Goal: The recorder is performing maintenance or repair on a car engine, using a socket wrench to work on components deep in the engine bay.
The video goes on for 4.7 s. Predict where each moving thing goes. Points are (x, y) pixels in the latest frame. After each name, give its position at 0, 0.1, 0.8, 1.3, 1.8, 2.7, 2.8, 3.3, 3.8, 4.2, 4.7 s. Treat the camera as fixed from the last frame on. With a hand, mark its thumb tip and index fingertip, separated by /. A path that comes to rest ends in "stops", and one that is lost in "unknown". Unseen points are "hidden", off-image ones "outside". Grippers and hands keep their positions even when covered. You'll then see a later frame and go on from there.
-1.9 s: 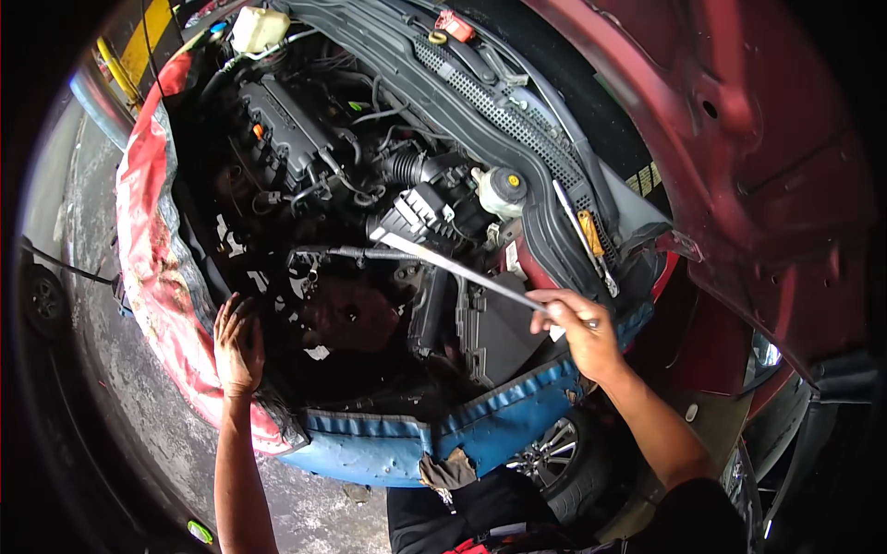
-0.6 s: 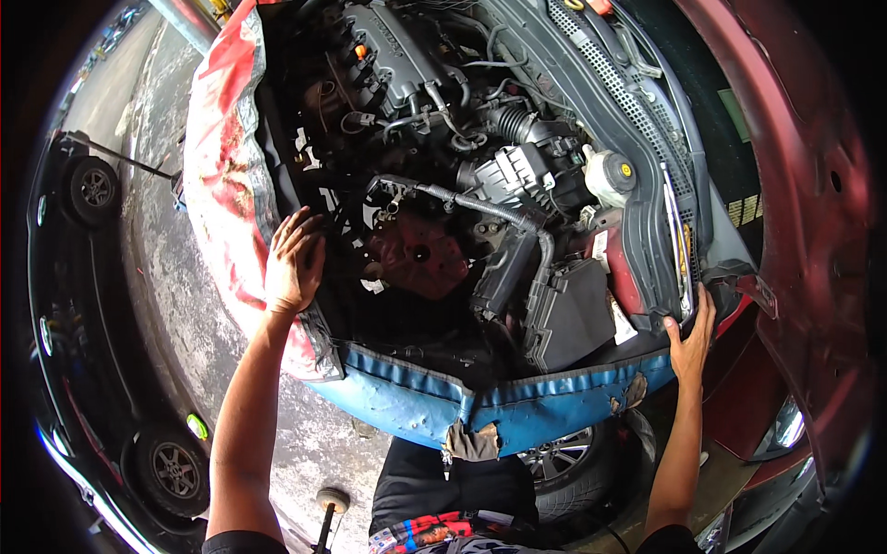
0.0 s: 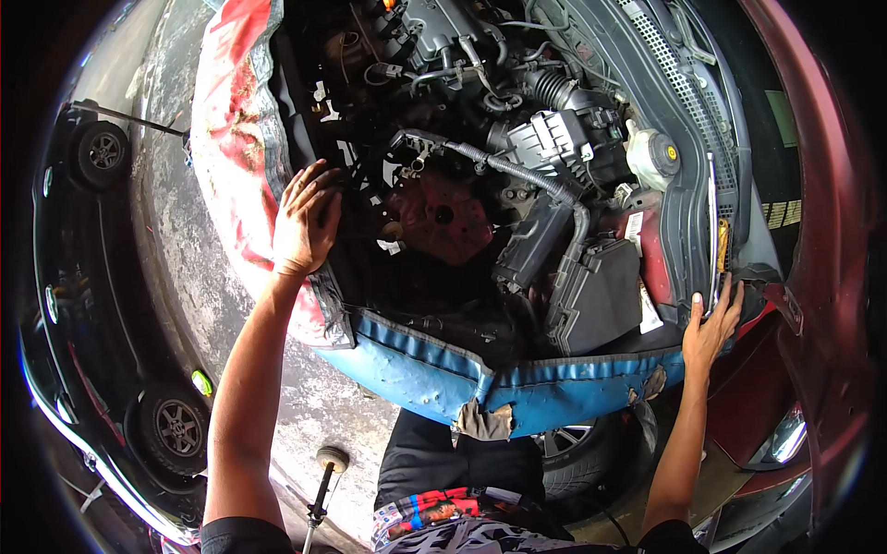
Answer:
thin T-handle socket wrench: hidden hidden hidden hidden (715, 237) (499, 198) (503, 195) (489, 210) (481, 199) (480, 203) (477, 218)
left hand: (334, 196)/(341, 179) (335, 196)/(341, 180) (326, 199)/(331, 188) (320, 198)/(330, 186) (321, 201)/(328, 193) stops
right hand: (700, 294)/(731, 274) (701, 293)/(739, 276) (610, 149)/(614, 131) (712, 317)/(719, 299) (705, 331)/(711, 312) (525, 211)/(522, 200) (527, 207)/(526, 201) (505, 211)/(503, 206) (499, 201)/(497, 195) (498, 205)/(495, 198) (497, 210)/(494, 201)

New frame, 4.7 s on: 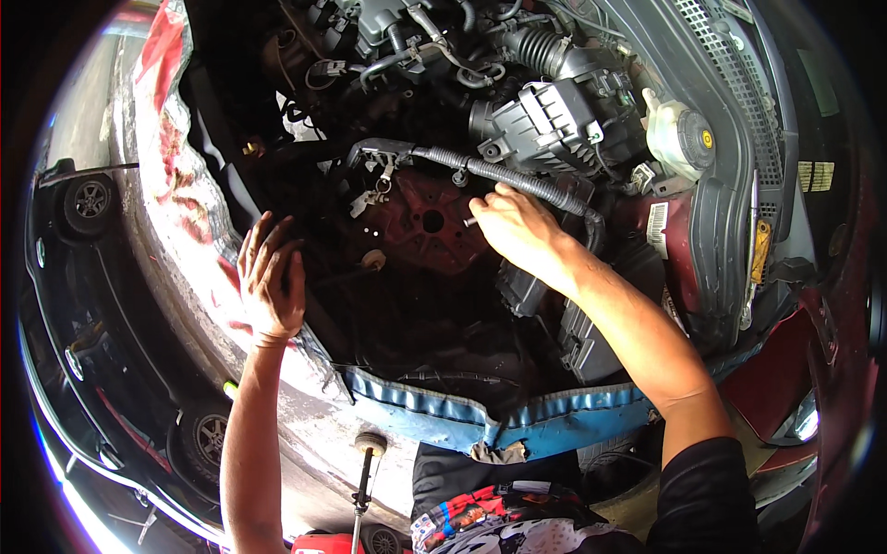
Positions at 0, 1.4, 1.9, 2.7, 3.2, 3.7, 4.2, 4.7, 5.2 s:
thin T-handle socket wrench: (471, 222) (535, 262) (786, 259) (780, 248) stops
dark metal bracket: outside outside outside outside (728, 5) (624, 141) (472, 257) (461, 209) (454, 178)
left hand: (291, 254)/(294, 243) (293, 246)/(296, 227) (290, 244)/(295, 226) (294, 252)/(296, 238) (304, 243)/(304, 232) (297, 246)/(297, 235) (489, 253)/(487, 254) (462, 168)/(447, 164) (466, 164)/(455, 149)
right hand: (492, 212)/(488, 200) (593, 290)/(585, 286) (780, 335)/(777, 313) (779, 288)/(791, 266) outside/(735, 17) (665, 183)/(651, 188) (575, 330)/(578, 310) (642, 344)/(656, 316) (644, 345)/(652, 322)

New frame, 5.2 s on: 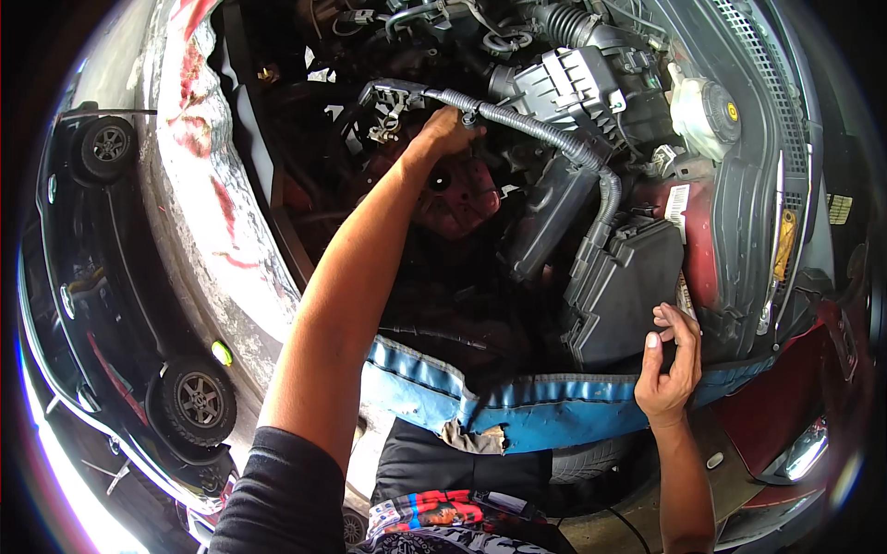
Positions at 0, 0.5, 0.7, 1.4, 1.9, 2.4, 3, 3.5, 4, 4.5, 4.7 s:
dark metal bracket: (475, 145) (486, 166) (488, 169) (497, 169) (495, 169) (490, 167) hidden hidden hidden hidden hidden
left hand: (490, 132)/(481, 118) (493, 143)/(486, 133) (493, 150)/(484, 141) (511, 140)/(509, 131) (513, 118)/(527, 128) (516, 122)/(521, 124) (512, 119)/(516, 115) (496, 128)/(510, 116) (514, 117)/(511, 128) stops
right hand: (658, 335)/(669, 307) (657, 336)/(665, 308) (658, 336)/(665, 309) (665, 334)/(669, 307) (664, 333)/(669, 306) (664, 334)/(665, 309) (667, 336)/(669, 313) (754, 237)/(759, 222) (815, 125)/(811, 116) (771, 60)/(766, 50) (771, 62)/(768, 56)

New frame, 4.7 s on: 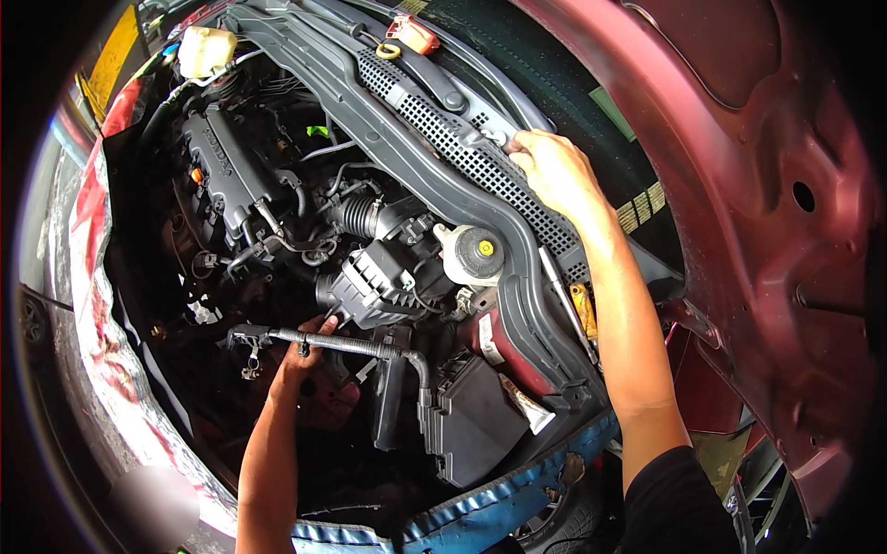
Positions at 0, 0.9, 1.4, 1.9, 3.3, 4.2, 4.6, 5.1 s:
left hand: (333, 319)/(338, 325) (319, 338)/(333, 320) (331, 322)/(344, 308) (361, 310)/(367, 303) (341, 304)/(352, 302) (335, 299)/(341, 297) (337, 322)/(346, 314) (337, 327)/(349, 311)
right hand: (518, 156)/(516, 149) (514, 144)/(515, 140) (517, 138)/(517, 128) (354, 372)/(357, 367) (332, 344)/(338, 346) (321, 362)/(325, 354) (329, 372)/(334, 361) (327, 358)/(330, 347)

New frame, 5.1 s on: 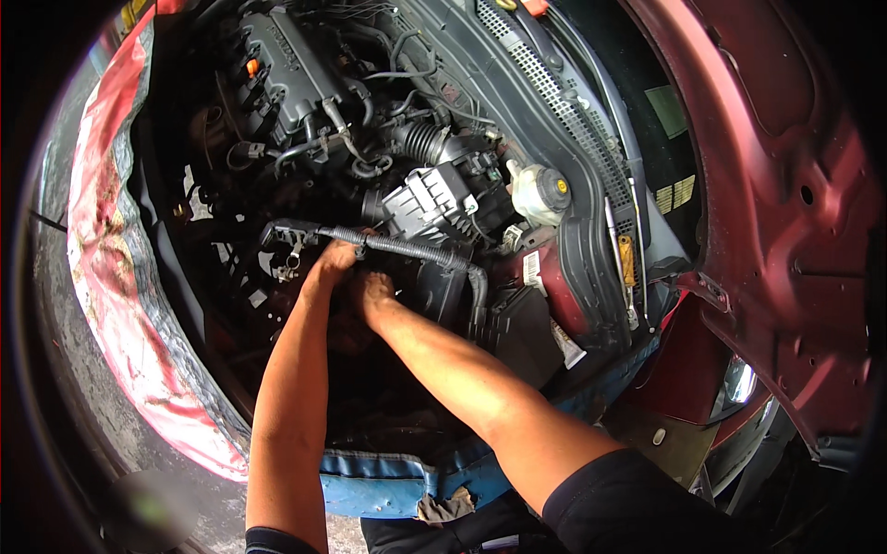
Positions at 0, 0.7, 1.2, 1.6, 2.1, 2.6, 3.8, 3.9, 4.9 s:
right hand: (332, 292)/(335, 283) (332, 318)/(337, 297) (343, 314)/(347, 308) (348, 310)/(351, 306) (353, 309)/(353, 305) (548, 227)/(545, 219) (576, 134)/(570, 127) (574, 131)/(568, 125) (430, 283)/(431, 284)

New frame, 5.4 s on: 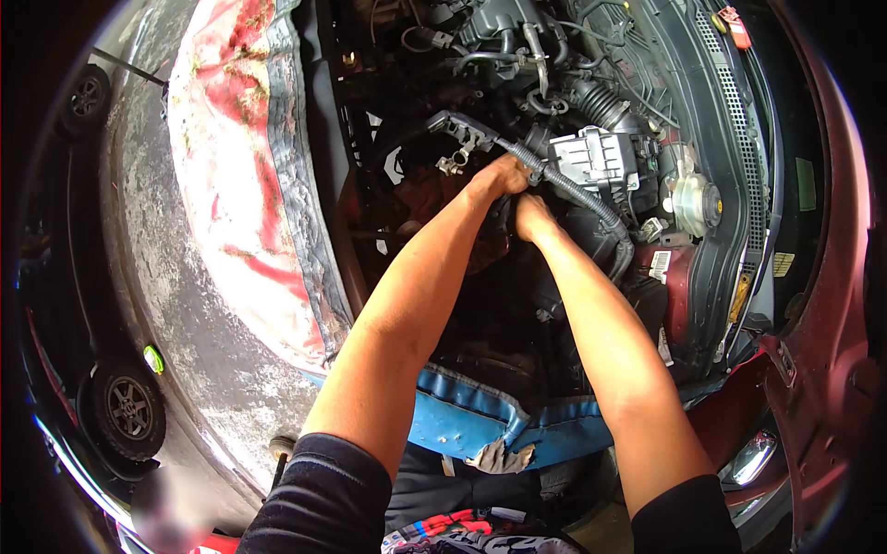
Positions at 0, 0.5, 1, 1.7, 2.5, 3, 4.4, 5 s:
left hand: (532, 180)/(535, 178) (537, 179)/(539, 176) (533, 178)/(533, 179) (531, 178)/(535, 177) (540, 181)/(542, 181) (531, 180)/(540, 177) (542, 172)/(544, 169) (561, 173)/(564, 169)
right hand: (517, 216)/(517, 210) (509, 211)/(511, 204) (493, 218)/(496, 212) (496, 224)/(495, 218) (496, 234)/(500, 229) (496, 232)/(503, 225) (489, 229)/(496, 221) (490, 233)/(501, 217)

